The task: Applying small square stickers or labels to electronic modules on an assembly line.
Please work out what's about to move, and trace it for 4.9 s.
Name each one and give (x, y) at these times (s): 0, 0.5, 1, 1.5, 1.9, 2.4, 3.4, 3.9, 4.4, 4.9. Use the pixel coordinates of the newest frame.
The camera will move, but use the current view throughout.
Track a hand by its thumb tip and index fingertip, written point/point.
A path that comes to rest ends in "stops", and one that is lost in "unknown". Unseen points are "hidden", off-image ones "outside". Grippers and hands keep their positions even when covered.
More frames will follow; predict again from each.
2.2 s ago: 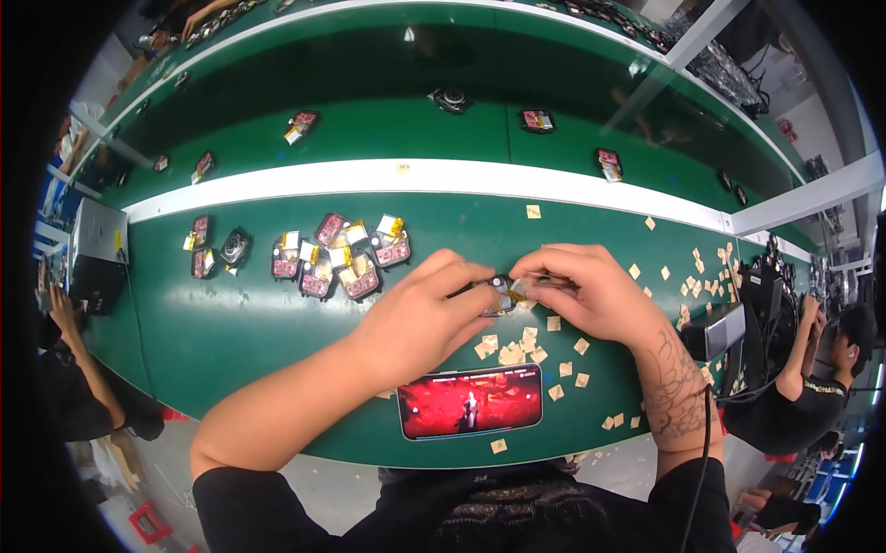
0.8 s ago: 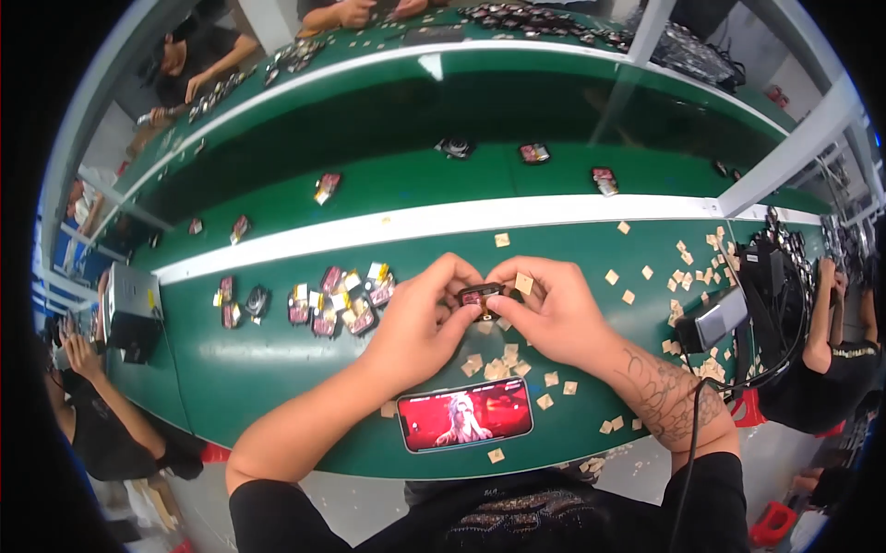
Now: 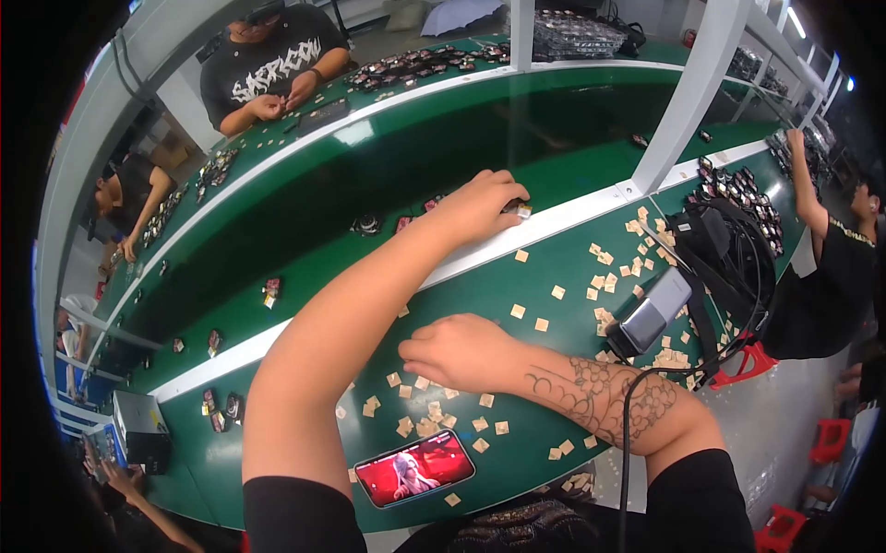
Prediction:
black electronic module with battery: (516, 209) (424, 335) (430, 374) (429, 375) (424, 376) (423, 383) (426, 379) (415, 381) stops
left hand: (515, 225)/(523, 200) (415, 356)/(407, 322) (411, 402)/(398, 362) (413, 402)/(394, 361) (405, 403)/(391, 364) (409, 408)/(393, 372) (412, 405)/(406, 392) (409, 410)/(405, 389) (411, 407)/(400, 386) (414, 409)/(400, 378)
right hand: (415, 370)/(422, 359) (421, 389)/(424, 378) (442, 386)/(421, 375) (423, 375)/(411, 365) (438, 378)/(449, 370) (436, 392)/(414, 380) (434, 378)/(417, 367) (436, 376)/(417, 365) (421, 386)/(410, 372) (421, 381)/(414, 376)

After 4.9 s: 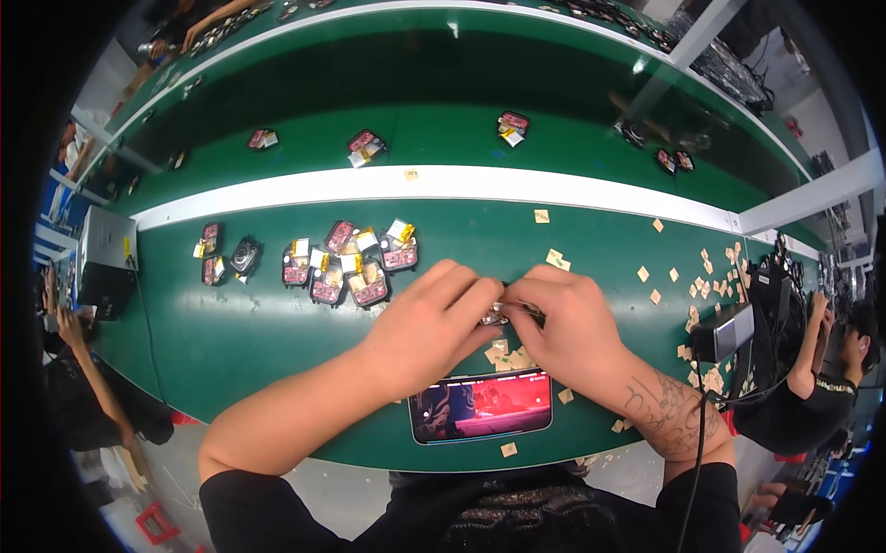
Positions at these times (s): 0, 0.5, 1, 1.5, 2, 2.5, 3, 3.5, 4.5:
black electronic module with battery: (496, 312) (537, 214) (590, 186) (637, 163) stops
black electronic module with battery: (633, 135) (633, 135) (584, 166) (495, 225) (501, 297) (498, 299) (502, 303) (499, 302) (498, 311)
metal tweezers: (527, 311) hidden hidden hidden (525, 301) (541, 293) (550, 301) (529, 306) (533, 294)
left hand: (491, 337)/(498, 297) (511, 231)/(523, 211) (618, 142)/(641, 138) (499, 254)/(508, 215) (498, 325)/(517, 269) (498, 324)/(510, 266) (485, 335)/(499, 301) (483, 333)/(497, 306) (490, 335)/(498, 298)
right hand: (511, 308)/(507, 299) (525, 278)/(524, 270) (473, 294)/(475, 281) (512, 285)/(491, 280) (546, 313)/(536, 296) (537, 306)/(530, 286) (532, 309)/(518, 282) (527, 312)/(511, 290) (521, 301)/(514, 297)

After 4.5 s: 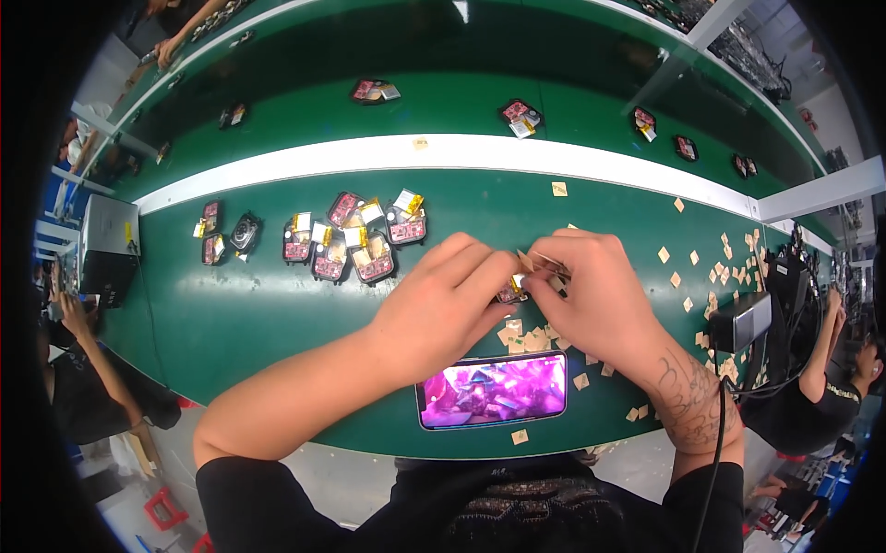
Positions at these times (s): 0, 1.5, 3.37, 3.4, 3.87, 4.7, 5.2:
black electronic module with battery: (514, 286) (522, 100) (662, 120) stops
black electronic module with battery: (645, 123) (645, 123) (520, 284) (518, 284) (519, 276) (526, 276) (514, 276)
metal tweezers: (551, 270) hidden hidden hidden (575, 258) (585, 261) (546, 275)
left hand: (504, 312)/(514, 272) (513, 110)/(533, 85) (508, 308)/(513, 263) (506, 308)/(510, 263) (504, 302)/(505, 255) (509, 306)/(525, 280) (502, 307)/(513, 283)
right hand: (538, 277)/(530, 272) (586, 203)/(581, 204) (568, 295)/(554, 277) (569, 295)/(556, 276) (569, 267)/(560, 255) (565, 277)/(554, 258) (544, 285)/(536, 264)

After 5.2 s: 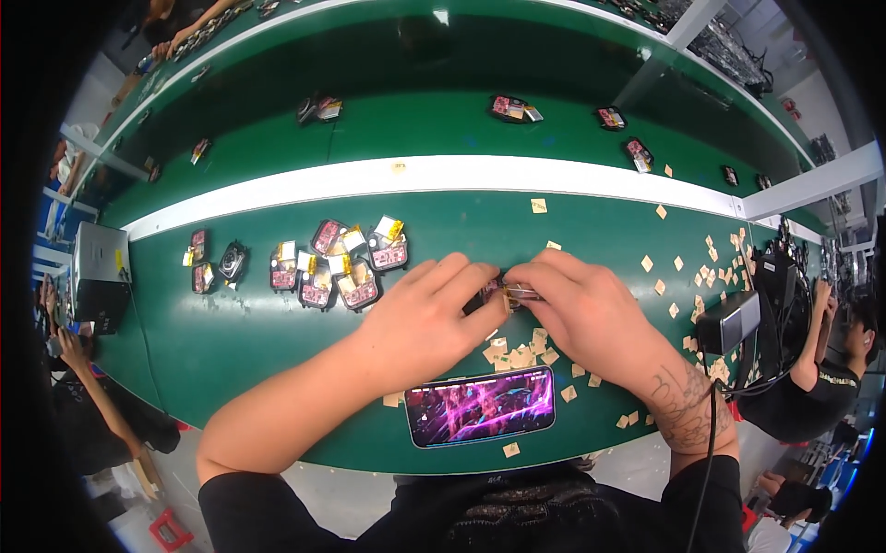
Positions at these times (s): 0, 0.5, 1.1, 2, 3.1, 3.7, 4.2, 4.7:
black electronic module with battery: (497, 292) (504, 299) (510, 246) hidden (714, 169) stops
black electronic module with battery: (638, 153) (638, 153) (638, 153) (624, 163) (500, 291) (485, 304) (474, 292) (499, 293)
left hand: (485, 326)/(494, 302) (488, 329)/(495, 297) (491, 284)/(508, 265) (628, 180)/(651, 154) (493, 317)/(501, 267) (485, 322)/(500, 275) (470, 321)/(481, 276) (487, 318)/(496, 265)
right hand: (525, 303)/(516, 282) (516, 303)/(509, 292) (542, 269)/(538, 262) (505, 327)/(504, 314) (559, 315)/(540, 290) (524, 323)/(515, 296) (521, 305)/(519, 288) (545, 338)/(551, 319)

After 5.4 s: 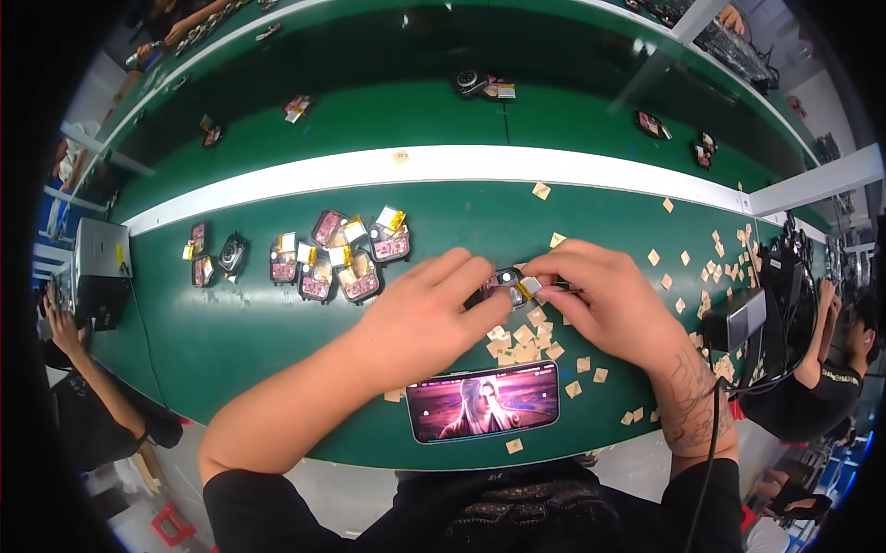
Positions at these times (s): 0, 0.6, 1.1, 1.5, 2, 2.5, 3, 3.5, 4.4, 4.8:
black electronic module with battery: (507, 288) (504, 297) (507, 299) (561, 257) (637, 186) (683, 138) stops
black electronic module with battery: (651, 124) (651, 124) (651, 124) (651, 124) (651, 124) (613, 218) (513, 285) (504, 289) stops
metal tweezers: (561, 286) (552, 292) (543, 290) hidden hidden hidden hidden (559, 281) (562, 300) (580, 293)
left hand: (488, 321)/(496, 299) (495, 324)/(501, 286) (491, 319)/(504, 284) (484, 285)/(510, 258) (653, 138)/(677, 108) (538, 241)/(584, 189) (500, 319)/(521, 259) (505, 317)/(516, 264) (491, 317)/(502, 280) (490, 319)/(505, 296)
right hand: (544, 296)/(529, 273) (524, 298)/(517, 277) (518, 290)/(517, 282) (536, 276)/(541, 265) (488, 324)/(493, 315) (532, 296)/(531, 278) (549, 304)/(540, 288) (546, 295)/(540, 273) (539, 299)/(532, 282) (557, 298)/(541, 276)

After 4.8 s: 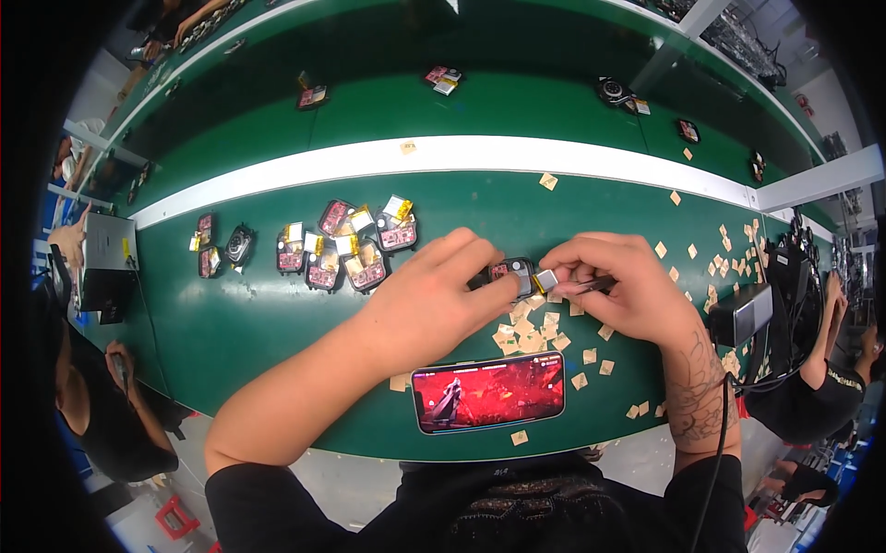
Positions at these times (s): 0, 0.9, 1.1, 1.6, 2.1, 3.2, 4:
metal tweezers: (587, 285) (569, 293) (583, 295) (548, 303) (555, 288) (540, 294) (545, 290)
left hand: (497, 310)/(511, 287) (500, 309)/(517, 273) (501, 310)/(516, 266) (501, 312)/(508, 288) (500, 311)/(516, 281) (494, 306)/(501, 293) (499, 289)/(502, 275)
right hand: (563, 289)/(548, 267) (557, 282)/(543, 254) (564, 280)/(544, 255) (546, 295)/(528, 268) (541, 292)/(528, 268) (528, 297)/(520, 273) (531, 289)/(520, 269)

